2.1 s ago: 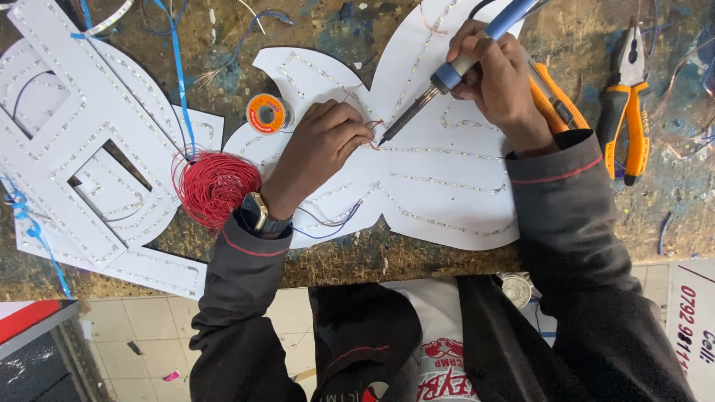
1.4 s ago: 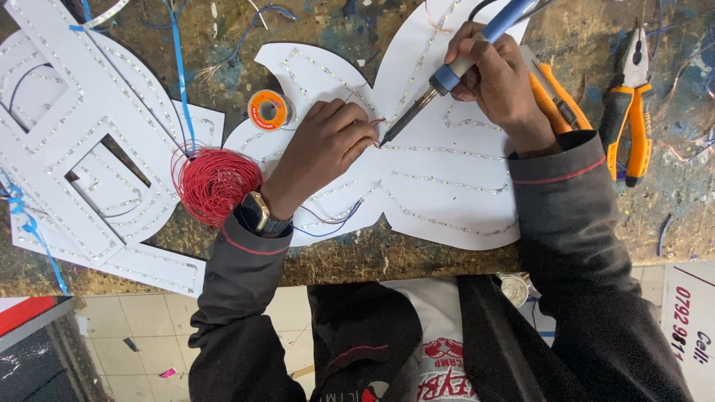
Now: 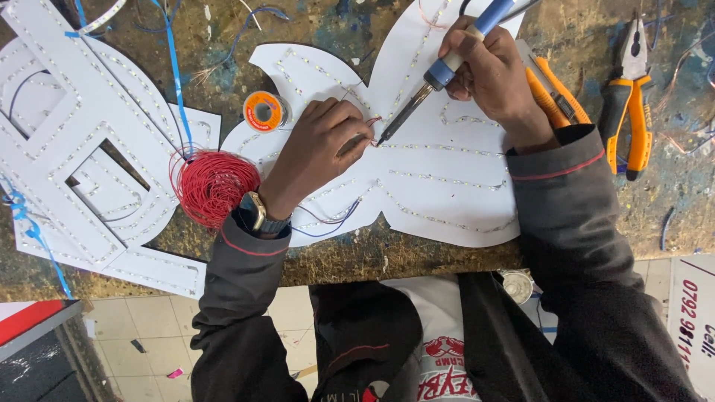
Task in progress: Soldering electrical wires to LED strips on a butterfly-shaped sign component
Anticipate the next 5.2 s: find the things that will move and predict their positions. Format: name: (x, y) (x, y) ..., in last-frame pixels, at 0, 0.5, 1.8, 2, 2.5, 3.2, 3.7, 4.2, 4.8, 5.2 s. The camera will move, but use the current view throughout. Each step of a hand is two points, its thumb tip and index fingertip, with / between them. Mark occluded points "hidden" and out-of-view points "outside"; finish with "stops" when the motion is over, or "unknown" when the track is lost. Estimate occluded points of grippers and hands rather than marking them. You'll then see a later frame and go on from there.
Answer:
blue-handled soldering iron: (440, 74) (439, 72) (461, 70) (454, 68) (464, 60) (447, 78) (463, 68) (403, 72) (385, 79) (387, 80)
left hand: (367, 140)/(367, 137) (367, 139)/(366, 136) (366, 140)/(365, 138) (366, 139)/(365, 138) (367, 139)/(365, 137) (367, 141)/(367, 139) (368, 137)/(364, 135) (367, 124)/(366, 124) stops
right hand: (454, 35)/(443, 58) (451, 36)/(441, 56) (477, 20)/(459, 49) (481, 20)/(453, 52) (496, 13)/(466, 42) (460, 33)/(460, 63) (489, 21)/(476, 46) (382, 125)/(395, 109) (378, 128)/(378, 123) (386, 128)/(382, 124)

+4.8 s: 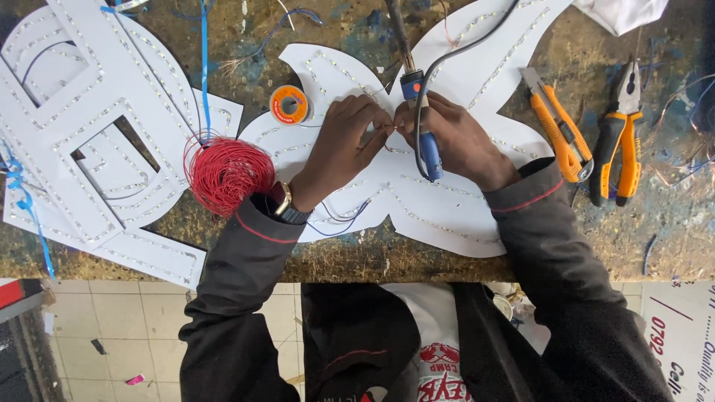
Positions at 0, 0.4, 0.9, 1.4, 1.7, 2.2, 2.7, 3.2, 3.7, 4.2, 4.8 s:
blue-handled soldering iron: (413, 87) (413, 88) (457, 60) (636, 93) (513, 59) (466, 93) stops
left hand: (390, 128)/(389, 127) (389, 130)/(389, 129) (390, 133)/(390, 130) (385, 133)/(389, 133) (389, 136)/(388, 134) (375, 134)/(389, 138) (379, 134)/(387, 136) (385, 135)/(386, 136) (377, 133)/(389, 138) (377, 134)/(389, 137) (384, 135)/(388, 137)
right hand: (399, 133)/(403, 127) (405, 134)/(405, 128) (480, 116)/(459, 100) (639, 65)/(569, 74) (537, 17)/(506, 49) (480, 61)/(465, 81) (475, 64)/(458, 81) (476, 66)/(458, 81) stops

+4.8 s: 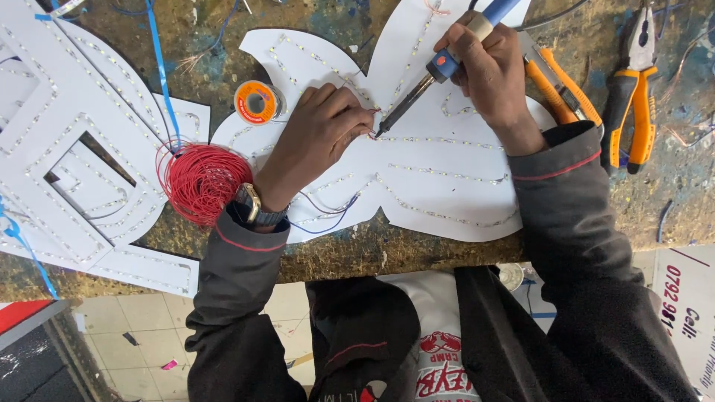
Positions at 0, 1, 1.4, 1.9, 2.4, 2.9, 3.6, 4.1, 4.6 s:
blue-handled soldering iron: (445, 65) (480, 65) (455, 70) (445, 65) stops
right hand: (458, 39)/(440, 48) (503, 23)/(471, 43) (469, 30)/(450, 55) (465, 40)/(447, 49) (462, 39)/(444, 54) (461, 39)/(448, 54) (460, 39)/(450, 53) (459, 44)/(449, 54) (463, 34)/(449, 56)

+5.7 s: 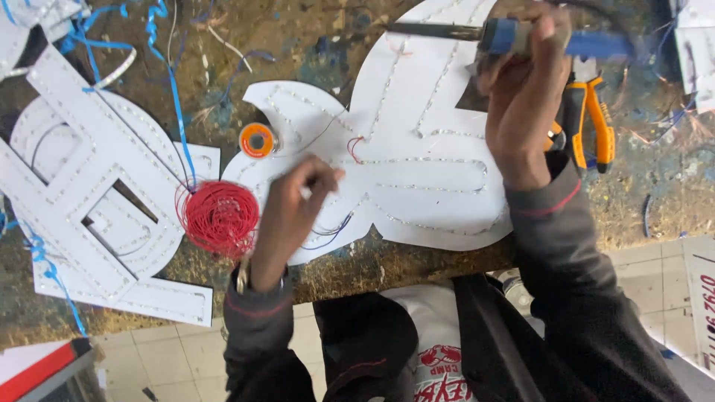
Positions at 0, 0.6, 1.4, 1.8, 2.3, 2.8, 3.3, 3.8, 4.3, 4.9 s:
blue-handled soldering iron: (500, 36) (285, 166) (428, 190) (407, 200) (418, 204) (411, 208) (417, 203) (416, 209) (417, 212) (413, 229)
orange utility knife: (555, 136) (555, 136) (560, 173) (565, 188) (582, 185) (662, 145) (560, 200) (599, 168) (599, 134) (634, 136)
left hand: (343, 174)/(338, 188) (311, 162)/(314, 149) (432, 196)/(443, 188) (427, 208)/(405, 187) (430, 209)/(412, 196) (423, 215)/(407, 201) (423, 222)/(412, 194) (421, 222)/(416, 194) (418, 226)/(420, 209) (414, 234)/(427, 226)
right hand: (532, 32)/(510, 42) (421, 194)/(422, 165) (538, 179)/(571, 149) (533, 181)/(541, 159) (552, 169)/(562, 157) (620, 146)/(623, 152) (540, 188)/(543, 168) (566, 165)/(561, 165) (571, 140)/(575, 149) (598, 132)/(598, 135)

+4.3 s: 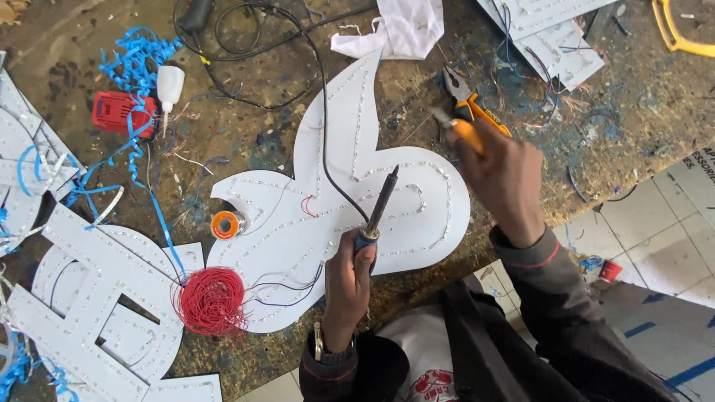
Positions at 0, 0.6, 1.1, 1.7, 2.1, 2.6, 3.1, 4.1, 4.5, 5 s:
blue-handled soldering iron: (366, 241) (364, 255) (365, 253) (364, 252) (353, 254) (354, 261) (366, 259) (362, 266) stops
orange utility knife: (467, 135) (494, 129) (434, 194) (551, 85) (455, 170) (460, 180) (436, 218) stops
left hand: (368, 251)/(372, 239) (360, 257)/(380, 251) (353, 254)/(384, 260) (352, 252)/(368, 279) (341, 260)/(369, 270) (370, 259)/(354, 257) (374, 260)/(370, 242) (380, 263)/(368, 250) (387, 265)/(382, 258) (387, 265)/(382, 258)
right hand: (452, 146)/(465, 152) (471, 134)/(478, 136) (412, 202)/(423, 190) (519, 87)/(535, 112) (436, 166)/(452, 179) (439, 180)/(448, 181) (413, 220)/(425, 207) stops

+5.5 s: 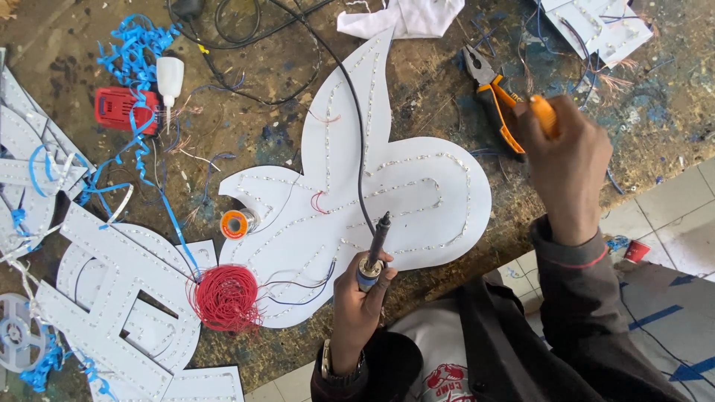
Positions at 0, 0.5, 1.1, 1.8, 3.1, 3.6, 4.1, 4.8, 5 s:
blue-handled soldering iron: (370, 271) (304, 269) (205, 248) (383, 200) (445, 97) (374, 146) (365, 140) (360, 149) (358, 149)
orange utility knife: (543, 114) (570, 109) stops
left hand: (392, 268)/(391, 265) (317, 277)/(307, 258) (206, 241)/(223, 222) (396, 192)/(401, 170) outside (571, 168)/(550, 178) (307, 213)/(306, 204) (297, 210)/(306, 208) (308, 208)/(306, 207)
right hand: (521, 108)/(536, 123) (396, 307)/(397, 306) (351, 146)/(345, 158) (461, 200)/(432, 218) (403, 130)/(414, 147) (374, 109)/(375, 135) (358, 111)/(363, 136) (358, 121)/(361, 141) (355, 120)/(359, 142)

